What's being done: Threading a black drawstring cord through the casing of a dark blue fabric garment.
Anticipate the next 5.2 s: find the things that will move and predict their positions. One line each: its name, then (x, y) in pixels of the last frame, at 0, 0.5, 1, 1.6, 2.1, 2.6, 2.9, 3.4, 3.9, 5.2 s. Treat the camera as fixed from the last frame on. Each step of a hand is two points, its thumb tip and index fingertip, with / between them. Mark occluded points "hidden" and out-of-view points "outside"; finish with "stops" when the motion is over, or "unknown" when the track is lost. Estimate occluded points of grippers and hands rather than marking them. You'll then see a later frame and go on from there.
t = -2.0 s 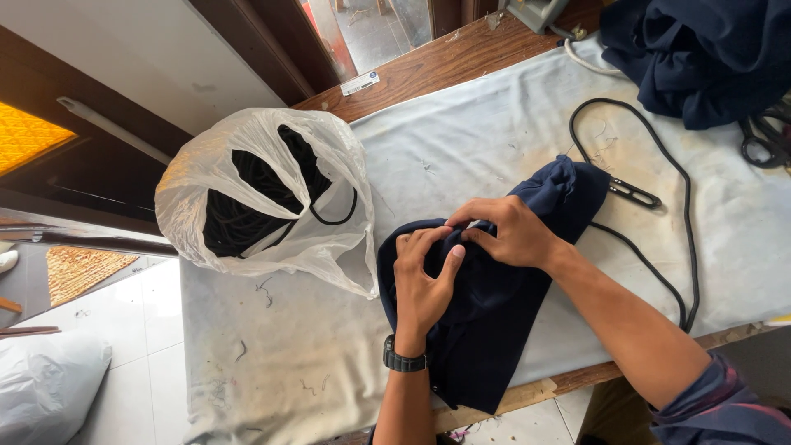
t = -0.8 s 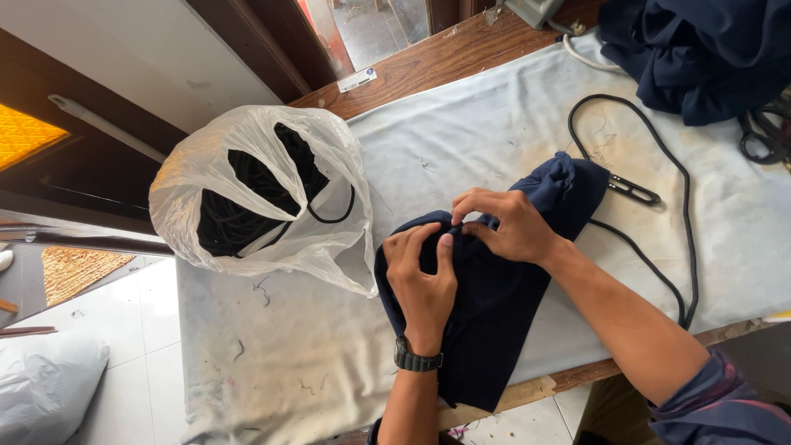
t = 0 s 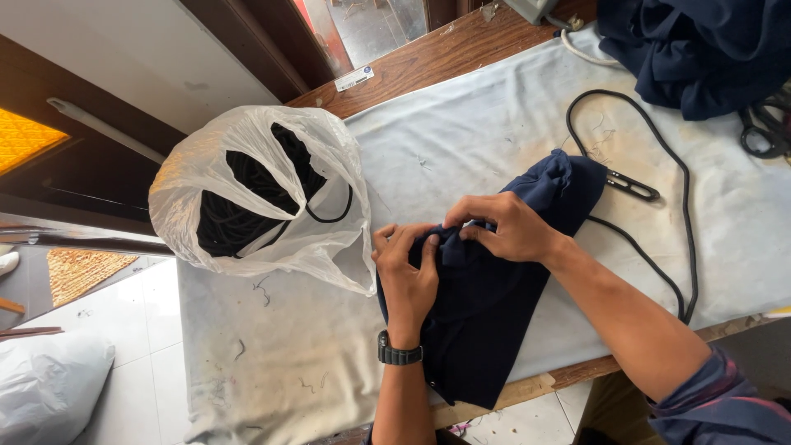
dark blue fabric garment: (492, 287) (492, 286) (490, 286) (490, 284) (493, 282) (493, 282) (486, 277) (496, 265) (499, 265) (506, 280)
black drawstring cord: (682, 168) (682, 168) (680, 167) (682, 169) (684, 168) (683, 168) (683, 169) (620, 236) (627, 239) (693, 176)
left hand: (434, 235)/(439, 228) (421, 231)/(428, 239) (447, 238)/(447, 243) (399, 230)/(401, 237) (410, 230)/(412, 234) (431, 231)/(432, 236) (388, 229)/(395, 234) (382, 231)/(388, 237) (391, 230)/(396, 237) (445, 241)/(440, 231)
right hand: (457, 230)/(449, 228) (461, 240)/(449, 242) (460, 236)/(451, 230) (465, 239)/(461, 223) (469, 215)/(468, 212) (468, 222)/(470, 219) (499, 176)/(520, 183) (616, 92)/(650, 146) (648, 93)/(646, 92) (448, 230)/(448, 228)

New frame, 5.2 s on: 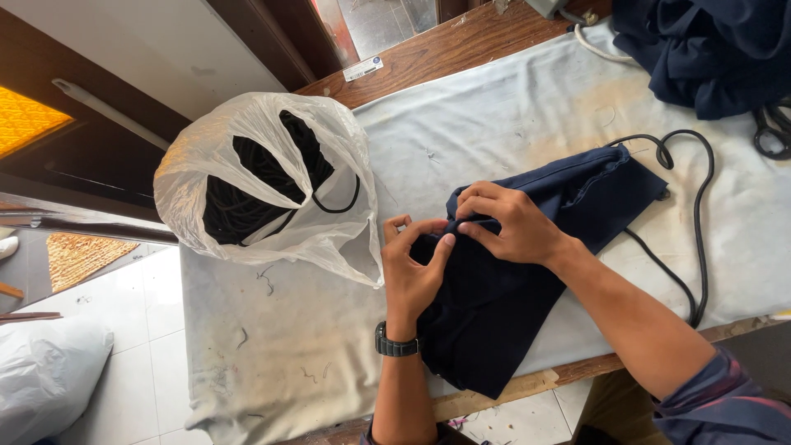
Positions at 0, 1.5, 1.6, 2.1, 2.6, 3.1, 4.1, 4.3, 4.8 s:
dark blue fabric garment: (514, 274) (514, 275) (514, 275) (513, 275) (508, 267) (502, 261) (514, 278) (514, 278) (503, 267)
left hand: (454, 234)/(449, 223) (458, 237)/(451, 238) (453, 236)/(442, 238) (452, 235)/(447, 243) (400, 224)/(400, 234) (378, 221)/(380, 227) (447, 231)/(447, 232) (444, 230)/(444, 233) (386, 221)/(388, 222)
right hand: (457, 223)/(457, 221) (456, 241)/(458, 233) (455, 240)/(452, 230) (457, 239)/(456, 230) (494, 214)/(499, 210) (547, 146)/(553, 161) (459, 227)/(459, 230) (457, 229)/(459, 231) (491, 186)/(498, 193)

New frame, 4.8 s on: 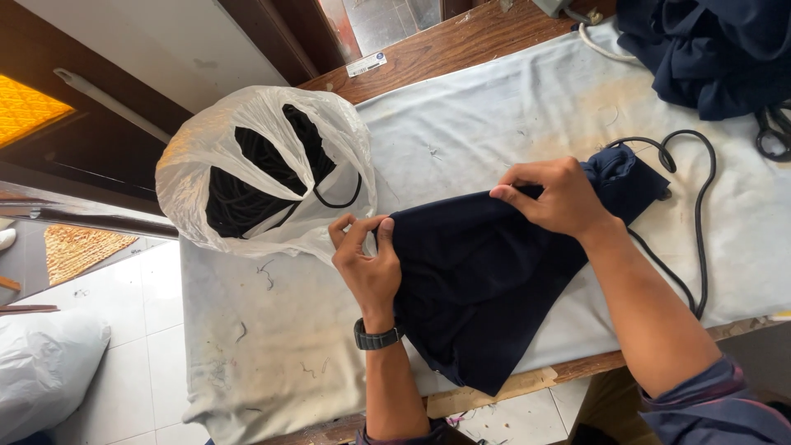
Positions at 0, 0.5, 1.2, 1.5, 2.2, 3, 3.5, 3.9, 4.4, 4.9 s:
left hand: (388, 219)/(389, 220) (443, 228)/(443, 229) (452, 235)/(450, 234) (436, 230)/(438, 232) (444, 229)/(442, 230) (435, 227)/(437, 229) (342, 224)/(344, 224) (389, 219)/(391, 219) (454, 229)/(450, 231) (445, 229)/(444, 233)
right hand: (492, 184)/(499, 192) (462, 223)/(457, 224) (456, 232)/(462, 236) (465, 223)/(464, 225) (454, 225)/(451, 218) (453, 225)/(455, 222) (576, 129)/(588, 150) (595, 116)/(598, 110) (458, 225)/(450, 218) (458, 224)/(462, 229)

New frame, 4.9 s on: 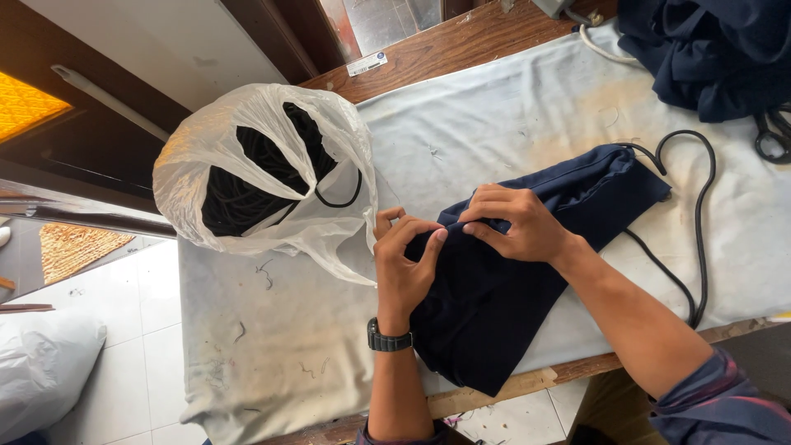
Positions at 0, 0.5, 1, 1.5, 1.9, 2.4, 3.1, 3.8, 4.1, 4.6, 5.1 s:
left hand: (446, 228)/(445, 232) (450, 231)/(449, 235) (408, 222)/(410, 227) (450, 231)/(447, 233) (450, 243)/(447, 244) (452, 248)/(450, 246) (456, 247)/(456, 242) (449, 244)/(453, 240) (449, 243)/(454, 240) (446, 236)/(448, 235) (449, 234)/(446, 236)
right hand: (459, 223)/(463, 229) (459, 225)/(467, 232) (475, 211)/(480, 215) (458, 230)/(456, 216) (456, 239)/(459, 236) (456, 242)/(457, 243) (458, 241)/(460, 243) (459, 240)/(466, 243) (460, 238)/(465, 241) (462, 232)/(466, 233) (472, 233)/(473, 230)

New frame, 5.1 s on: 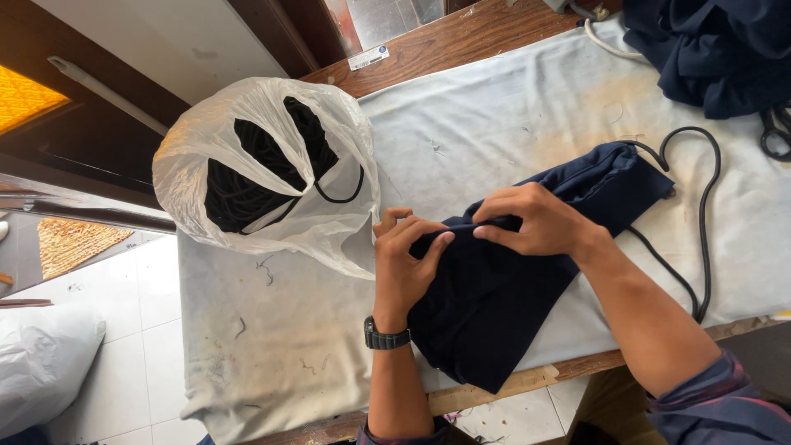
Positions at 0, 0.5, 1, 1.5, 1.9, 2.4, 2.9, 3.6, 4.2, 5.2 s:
left hand: (452, 231)/(449, 233) (467, 236)/(465, 236) (454, 231)/(451, 235) (458, 234)/(457, 234) (469, 242)/(462, 240) (453, 232)/(450, 237) (465, 238)/(463, 238) (454, 232)/(452, 233) stops
right hand: (474, 230)/(476, 227) (476, 233)/(477, 236) (476, 229)/(476, 229) (473, 230)/(476, 235) (471, 234)/(471, 237) (474, 225)/(479, 232) (468, 227)/(474, 237) (470, 226)/(470, 227) (464, 227)/(461, 229) (463, 221)/(465, 215)

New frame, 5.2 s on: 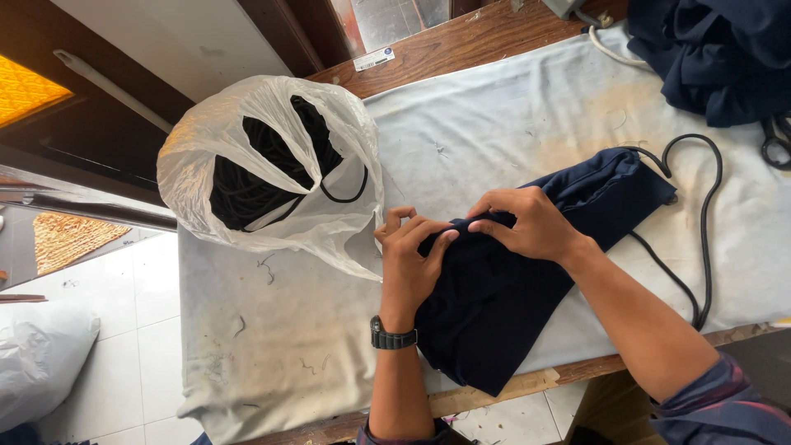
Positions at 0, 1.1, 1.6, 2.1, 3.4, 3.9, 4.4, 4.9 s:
dark blue fabric garment: (519, 273) (519, 274) (515, 269) (517, 270) (519, 276) (516, 269) (501, 271) (494, 249)
left hand: (457, 230)/(453, 230) (460, 230)/(457, 230) (443, 224)/(440, 227) (451, 223)/(449, 224) (461, 235)/(458, 239) (436, 228)/(437, 233) (382, 218)/(390, 222) (336, 223)/(346, 226)
right hand: (467, 222)/(469, 216) (465, 224)/(468, 220) (474, 212)/(472, 207) (477, 210)/(471, 209) (468, 231)/(467, 229) (481, 214)/(483, 221) (517, 235)/(525, 241) (613, 145)/(601, 134)

